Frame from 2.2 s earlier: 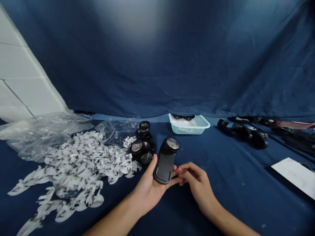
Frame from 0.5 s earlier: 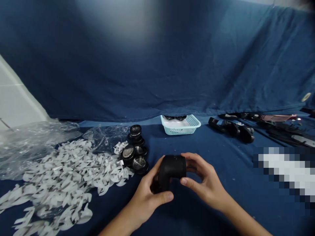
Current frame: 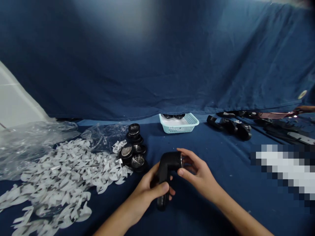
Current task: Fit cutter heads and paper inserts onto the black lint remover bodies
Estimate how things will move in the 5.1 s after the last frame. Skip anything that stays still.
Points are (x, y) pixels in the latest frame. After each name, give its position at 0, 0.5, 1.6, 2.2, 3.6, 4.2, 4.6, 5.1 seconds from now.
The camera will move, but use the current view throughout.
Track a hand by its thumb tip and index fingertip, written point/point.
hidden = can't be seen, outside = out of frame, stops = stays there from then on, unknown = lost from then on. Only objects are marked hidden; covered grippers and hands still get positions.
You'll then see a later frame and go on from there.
black lint remover with metal mesh head: (166, 172) (168, 180) (167, 178) (168, 183) (171, 176) (170, 177) (169, 179) (167, 190)
left hand: (169, 183)/(170, 165) (163, 176)/(174, 181) (163, 176)/(170, 176) (160, 175)/(181, 180) (168, 178)/(172, 165) (168, 179)/(172, 168) (165, 178)/(166, 167) (162, 204)/(162, 168)
right hand: (178, 172)/(178, 150) (176, 173)/(176, 148) (176, 172)/(176, 149) (175, 167)/(171, 153) (180, 176)/(180, 153) (179, 176)/(179, 153) (180, 176)/(181, 157) (175, 192)/(179, 169)

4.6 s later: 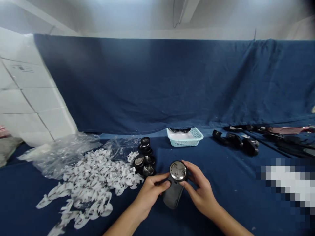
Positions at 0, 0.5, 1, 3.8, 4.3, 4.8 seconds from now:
black lint remover with metal mesh head: (175, 182) (174, 192) (146, 211) outside outside outside
left hand: (172, 182)/(173, 174) (170, 205)/(170, 173) (129, 222)/(136, 193) outside unknown
right hand: (184, 182)/(185, 165) (180, 194)/(183, 175) (177, 191)/(175, 186) (168, 165)/(168, 157) unknown

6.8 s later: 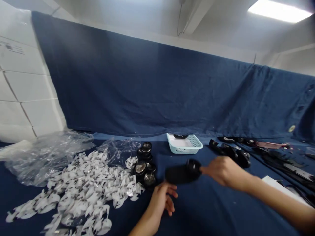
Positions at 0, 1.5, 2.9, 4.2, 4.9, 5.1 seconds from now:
black lint remover body: (183, 172) (178, 191) (182, 202) (192, 205) stops
black lint remover body with white logo: (181, 136) (180, 142) (197, 186) (208, 204) stops
left hand: (169, 179)/(178, 191) (177, 206)/(175, 192) (177, 194)/(171, 176) (186, 199)/(189, 180) (189, 203)/(185, 178) (189, 203)/(184, 179)
right hand: (206, 173)/(200, 171) (177, 138)/(180, 136) (195, 181)/(195, 167) (208, 201)/(208, 181) (208, 202)/(207, 179) (208, 203)/(207, 177)

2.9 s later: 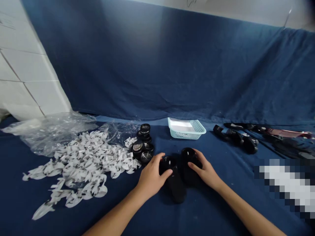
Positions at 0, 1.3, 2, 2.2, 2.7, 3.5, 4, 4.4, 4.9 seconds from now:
black lint remover body: (173, 177) (179, 179) (178, 181) (178, 181) (178, 181) (179, 181) (178, 182) (176, 186) (176, 190)
black lint remover body with white logo: (190, 165) (201, 180) (201, 178) (201, 178) (202, 181) (201, 179) (201, 179) (199, 183) (200, 185)
left hand: (168, 170)/(165, 154) (174, 174)/(179, 156) (177, 177)/(175, 155) (177, 177)/(175, 156) (177, 178)/(175, 158) (177, 177)/(176, 157) (176, 179)/(178, 159) (175, 179)/(175, 159) (179, 183)/(175, 165)
right hand: (189, 160)/(191, 148) (198, 178)/(200, 159) (198, 179)/(200, 157) (197, 180)/(199, 156) (197, 180)/(199, 157) (197, 178)/(198, 157) (197, 177)/(198, 158) (192, 178)/(193, 157) (192, 179)/(187, 164)

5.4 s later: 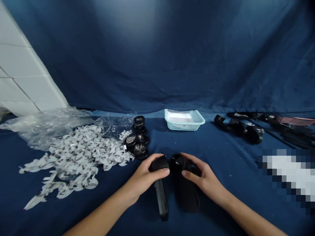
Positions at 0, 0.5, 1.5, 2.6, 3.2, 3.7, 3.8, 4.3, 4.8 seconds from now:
black lint remover body: (160, 183) (154, 186) (156, 186) (158, 186) (161, 177) (161, 179) (159, 184) (157, 188) (159, 186)
black lint remover body with white logo: (185, 182) (186, 189) (187, 187) (189, 185) (188, 180) (188, 180) (188, 182) (188, 188) (192, 190)
left hand: (169, 170)/(166, 158) (169, 167)/(167, 162) (168, 162)/(168, 162) (168, 162)/(169, 165) (172, 177)/(171, 164) (176, 179)/(172, 163) (175, 175)/(172, 166) (174, 163)/(172, 170) (174, 162)/(171, 174)
right hand: (183, 171)/(181, 154) (178, 178)/(173, 161) (179, 173)/(177, 159) (182, 174)/(179, 161) (187, 186)/(184, 165) (185, 185)/(181, 165) (183, 180)/(179, 165) (177, 165)/(175, 162) (179, 167)/(176, 166)

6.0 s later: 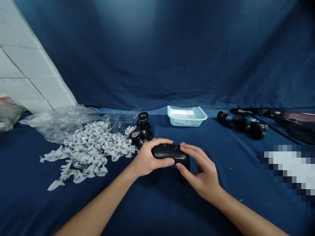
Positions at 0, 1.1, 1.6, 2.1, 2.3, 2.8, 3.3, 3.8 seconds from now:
black lint remover body with white logo: (182, 159) (183, 155) (183, 153) (182, 153) (184, 154) stops
left hand: (174, 161)/(173, 143) (172, 178)/(166, 140) (160, 147)/(164, 145) (154, 141)/(165, 153) (156, 142)/(164, 153) (158, 143)/(163, 146) (157, 143)/(163, 143) (158, 144)/(163, 143)
right hand: (181, 164)/(180, 149) (181, 172)/(178, 150) (181, 165)/(177, 150) stops

